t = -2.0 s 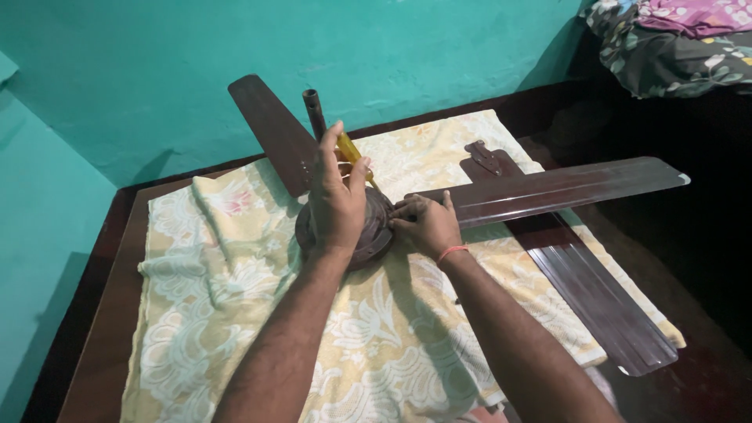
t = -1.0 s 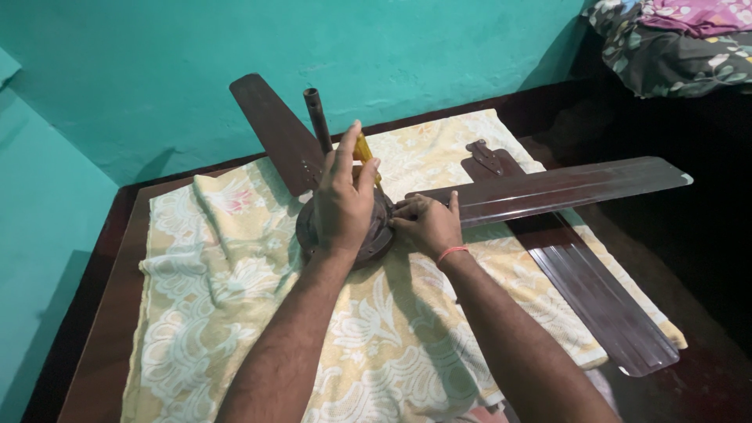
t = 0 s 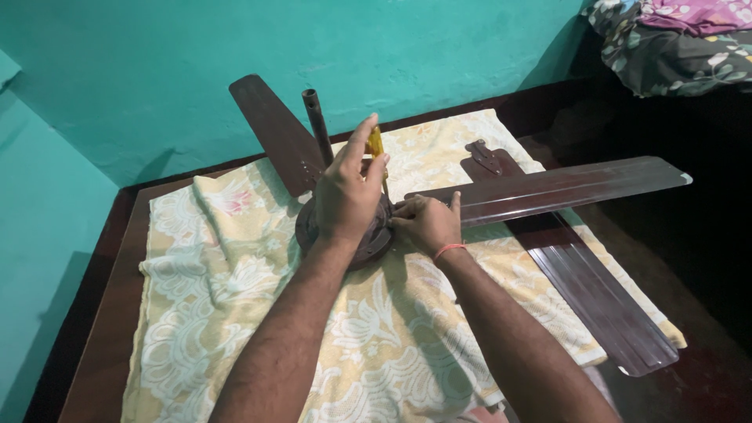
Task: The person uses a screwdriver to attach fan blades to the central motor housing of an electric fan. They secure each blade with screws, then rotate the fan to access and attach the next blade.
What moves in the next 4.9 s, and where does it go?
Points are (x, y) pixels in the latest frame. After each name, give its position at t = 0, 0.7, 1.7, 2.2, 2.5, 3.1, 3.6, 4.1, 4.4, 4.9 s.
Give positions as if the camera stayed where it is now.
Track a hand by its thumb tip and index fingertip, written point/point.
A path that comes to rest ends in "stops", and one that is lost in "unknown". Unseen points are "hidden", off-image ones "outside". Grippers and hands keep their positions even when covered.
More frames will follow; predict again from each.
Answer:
right hand: (391, 220)/(393, 220) (390, 221)/(392, 219) (420, 237)/(419, 229) (427, 211)/(408, 212) (418, 211)/(406, 220) (403, 218)/(397, 229) (396, 220)/(393, 227) (399, 219)/(394, 228) (415, 213)/(403, 221) (425, 212)/(406, 218)

